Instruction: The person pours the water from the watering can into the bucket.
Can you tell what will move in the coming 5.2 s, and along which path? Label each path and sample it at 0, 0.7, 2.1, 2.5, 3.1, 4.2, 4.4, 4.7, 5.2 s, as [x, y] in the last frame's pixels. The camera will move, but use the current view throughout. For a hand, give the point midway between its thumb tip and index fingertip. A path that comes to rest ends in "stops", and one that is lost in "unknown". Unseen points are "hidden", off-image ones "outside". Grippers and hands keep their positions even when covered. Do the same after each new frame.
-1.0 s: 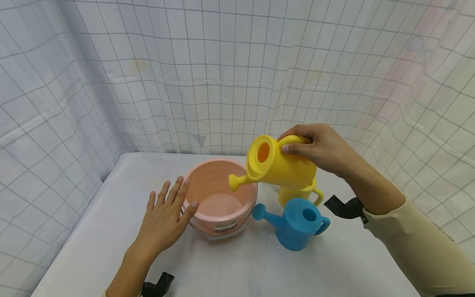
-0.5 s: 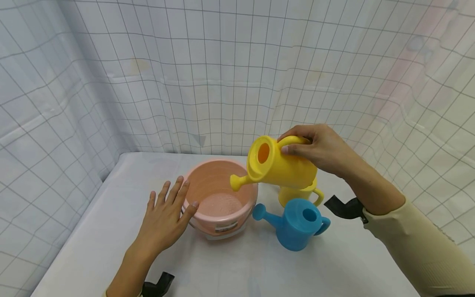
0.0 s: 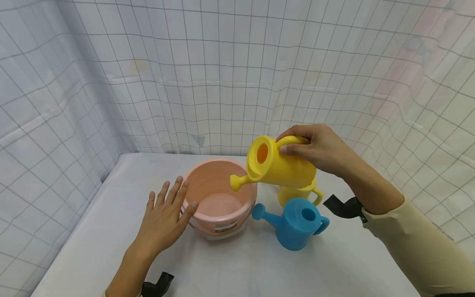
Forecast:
large yellow watering can: [281, 167] [280, 167] [285, 169] [286, 172] [287, 177] [290, 200] [290, 207] [290, 216] [287, 236]
right hand: [270, 147] [270, 147] [291, 151] [295, 156] [301, 163] [310, 195] [310, 202] [310, 212] [306, 228]

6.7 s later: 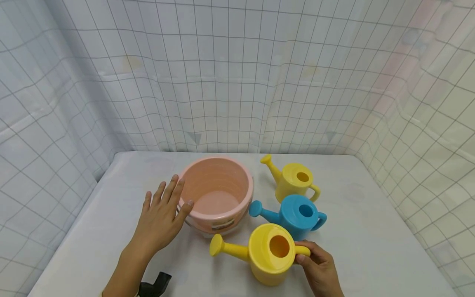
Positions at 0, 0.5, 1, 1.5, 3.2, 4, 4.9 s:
right hand: [288, 246] [281, 248] [280, 248] [281, 247] [313, 226] [322, 217] [311, 215]

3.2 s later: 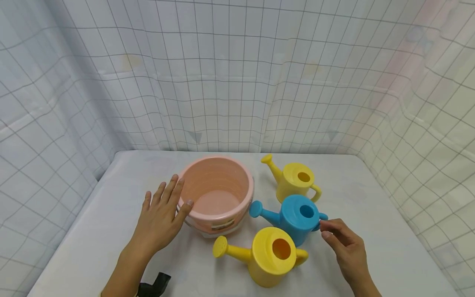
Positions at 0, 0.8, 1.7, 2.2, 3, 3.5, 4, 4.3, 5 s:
blue watering can: [298, 218] [298, 218] [298, 218] [297, 219] [298, 220] [299, 221] [301, 221] [301, 222] [308, 218]
right hand: [314, 226] [323, 217] [312, 216] [307, 219] [307, 221] [311, 220] [313, 220] [313, 219] [322, 215]

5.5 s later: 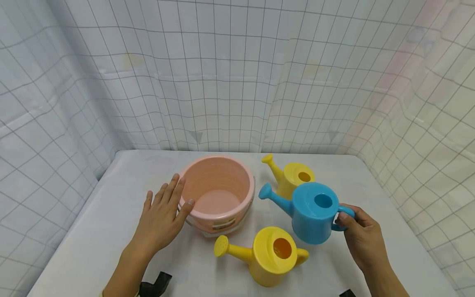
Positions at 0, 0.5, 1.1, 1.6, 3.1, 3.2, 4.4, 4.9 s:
blue watering can: [313, 213] [316, 207] [310, 196] [303, 189] [286, 171] [285, 170] [274, 165] [269, 165]
right hand: [329, 210] [332, 203] [327, 190] [320, 182] [296, 155] [294, 154] [274, 147] [268, 147]

